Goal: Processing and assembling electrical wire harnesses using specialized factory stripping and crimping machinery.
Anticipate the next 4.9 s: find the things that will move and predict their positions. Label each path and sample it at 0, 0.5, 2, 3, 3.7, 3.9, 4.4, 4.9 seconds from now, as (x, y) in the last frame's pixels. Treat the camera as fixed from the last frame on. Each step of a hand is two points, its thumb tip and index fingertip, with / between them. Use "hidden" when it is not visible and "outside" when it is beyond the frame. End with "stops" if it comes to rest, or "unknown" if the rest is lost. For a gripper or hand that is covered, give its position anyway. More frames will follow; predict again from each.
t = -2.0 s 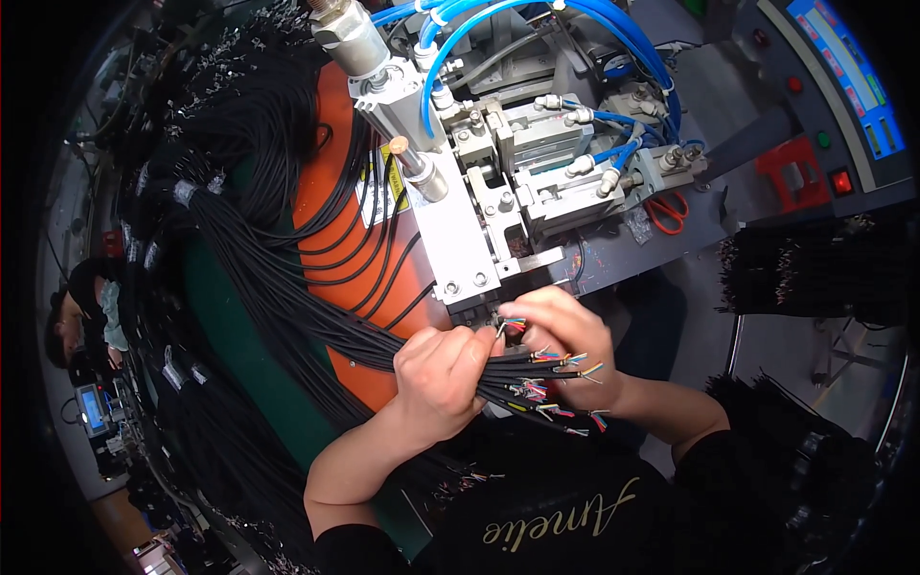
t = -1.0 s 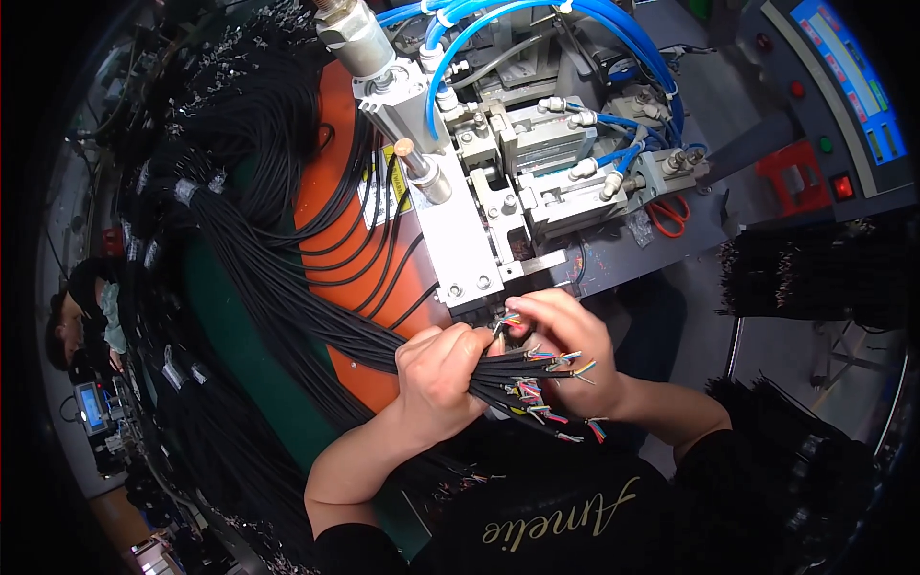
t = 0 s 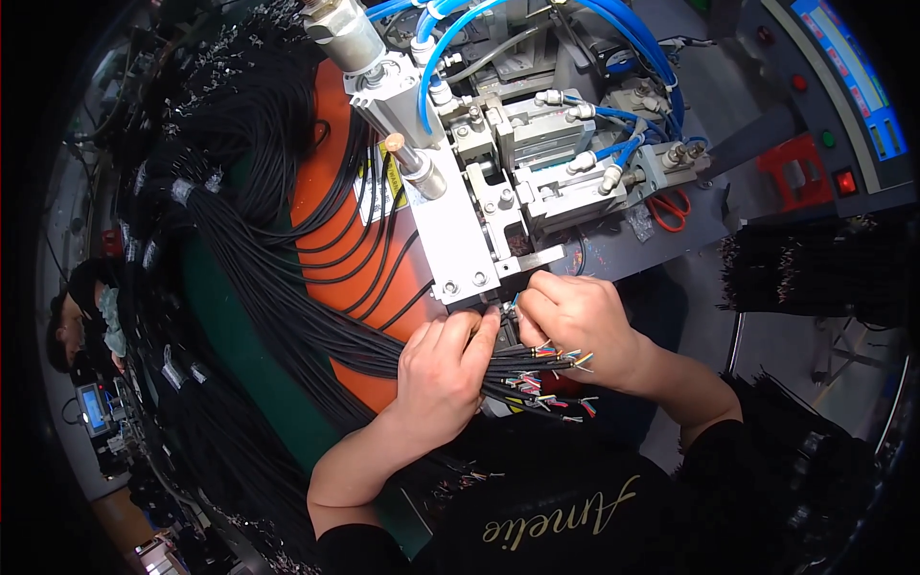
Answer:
left hand: (475, 360)/(495, 312) (474, 370)/(498, 313) (491, 363)/(496, 325) (497, 369)/(493, 337) (478, 373)/(495, 314) (475, 374)/(497, 316) (489, 354)/(507, 312) (488, 351)/(506, 310)
right hand: (526, 315)/(534, 311) (523, 317)/(527, 307) (519, 321)/(505, 309) (520, 320)/(498, 313) (524, 315)/(527, 308) (522, 316)/(526, 308) (527, 318)/(529, 306) (523, 309)/(525, 299)

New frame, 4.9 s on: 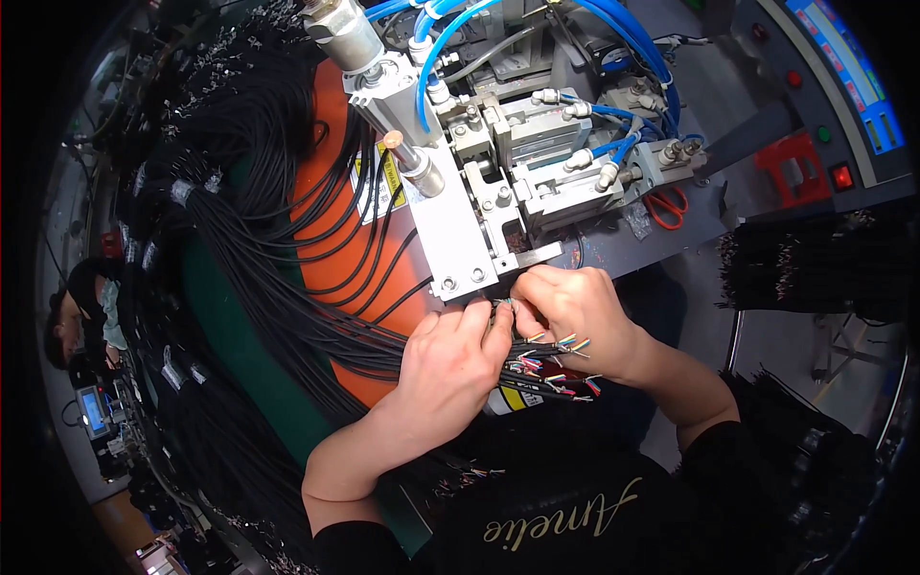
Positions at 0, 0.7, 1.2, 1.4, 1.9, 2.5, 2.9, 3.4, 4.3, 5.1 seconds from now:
left hand: (487, 349)/(504, 308) (465, 369)/(472, 322) (478, 371)/(486, 324) (479, 372)/(490, 326) (488, 357)/(487, 334) (482, 359)/(488, 337) (476, 359)/(495, 316) (484, 357)/(504, 310) (484, 355)/(504, 309) (450, 363)/(465, 312)
right hand: (522, 307)/(523, 297) (510, 338)/(495, 319) (515, 336)/(495, 328) (508, 336)/(490, 316) (515, 321)/(496, 310) (509, 321)/(491, 320) (518, 319)/(524, 312) (522, 316)/(525, 309) (519, 305)/(516, 292) (519, 318)/(506, 302)

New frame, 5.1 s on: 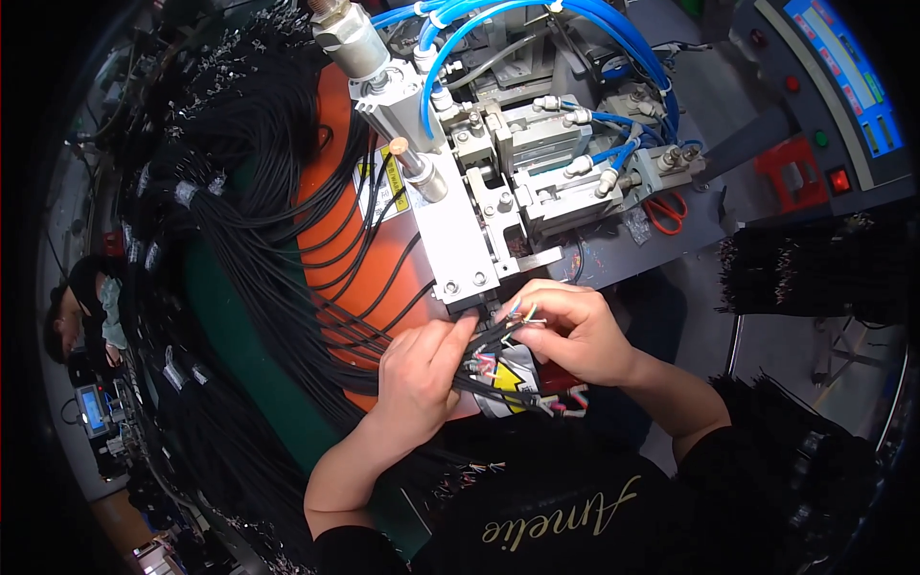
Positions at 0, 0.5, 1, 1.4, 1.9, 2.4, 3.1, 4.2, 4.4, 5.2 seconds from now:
left hand: (453, 366)/(469, 316) (482, 376)/(486, 327) (491, 375)/(498, 332) (501, 362)/(489, 335) (491, 359)/(492, 333) (494, 364)/(494, 332) (483, 363)/(497, 324) (489, 355)/(506, 314) (466, 360)/(482, 320) (492, 369)/(495, 331)
right hand: (522, 322)/(509, 306) (522, 317)/(502, 313) (512, 323)/(501, 306) (520, 335)/(502, 307) (518, 318)/(491, 317) (519, 328)/(501, 316) (528, 324)/(530, 319) (526, 310)/(528, 305) (523, 310)/(523, 300) (509, 338)/(495, 327)

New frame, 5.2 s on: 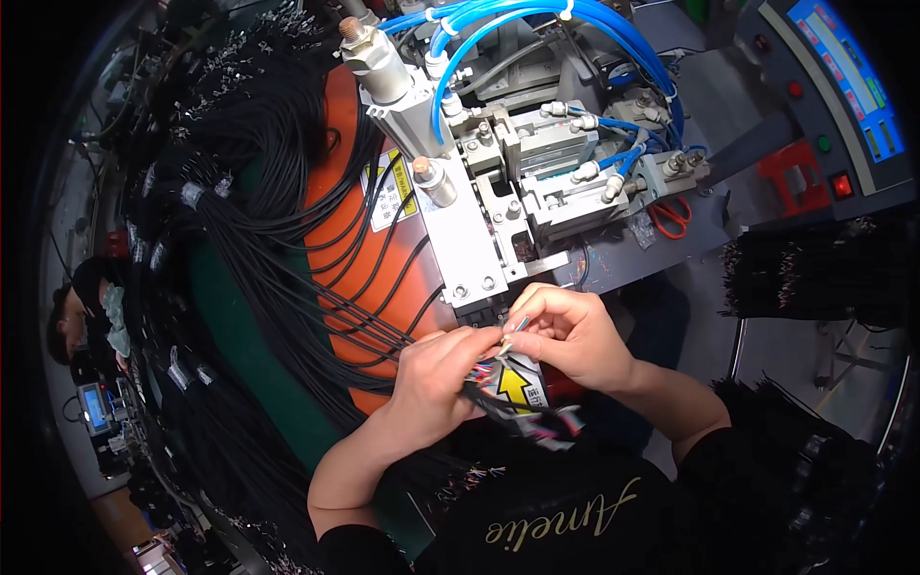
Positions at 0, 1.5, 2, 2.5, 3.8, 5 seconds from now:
left hand: (496, 371)/(498, 333) (495, 352)/(498, 329) (490, 351)/(492, 340) (495, 356)/(492, 349) (487, 363)/(510, 315) (470, 362)/(469, 328)
right hand: (513, 340)/(499, 329) (520, 316)/(491, 318) (515, 330)/(493, 325) (517, 330)/(500, 323) (528, 319)/(530, 311) (495, 341)/(490, 317)

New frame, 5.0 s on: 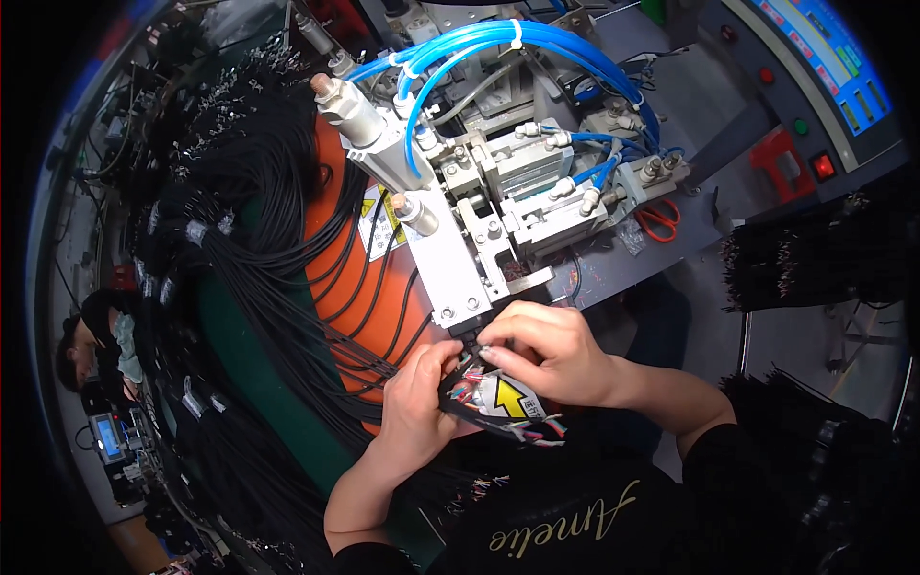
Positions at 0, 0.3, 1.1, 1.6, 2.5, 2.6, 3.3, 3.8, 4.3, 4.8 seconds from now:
left hand: (468, 377)/(463, 344) (479, 370)/(475, 345) (492, 365)/(489, 346) (492, 377)/(486, 347) (485, 378)/(493, 345) (480, 383)/(493, 338) (484, 377)/(502, 330) (479, 379)/(499, 332) (450, 384)/(472, 343) (447, 388)/(457, 356)
right hand: (489, 356)/(482, 333) (513, 333)/(490, 337) (500, 346)/(489, 327) (508, 347)/(491, 330) (516, 338)/(522, 337) (519, 336)/(529, 335) (517, 332)/(517, 322) (510, 331)/(516, 325) (509, 328)/(515, 319) (710, 218)/(712, 197)

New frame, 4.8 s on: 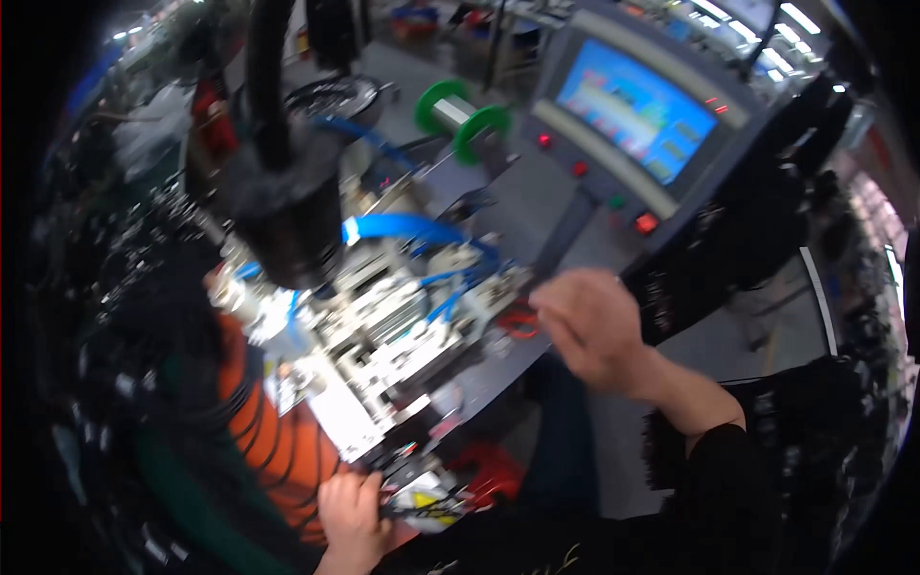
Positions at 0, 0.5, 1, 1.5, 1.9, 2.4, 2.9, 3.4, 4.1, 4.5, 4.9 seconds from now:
bundle of black cables with colored wire ends: (208, 467) (209, 459) (209, 450) (217, 446) (213, 444) (214, 447) (214, 451) (214, 452) (212, 463) (227, 474) (218, 444)
right hand: (546, 318)/(540, 304) (674, 171)/(663, 138) (617, 193)/(603, 164) (611, 206)/(592, 173) (610, 208)/(591, 172) (606, 205)/(591, 170) (601, 206)/(587, 170) (603, 206)/(591, 171) (608, 241)/(601, 214) (724, 261)/(731, 247) (763, 171)/(783, 162)

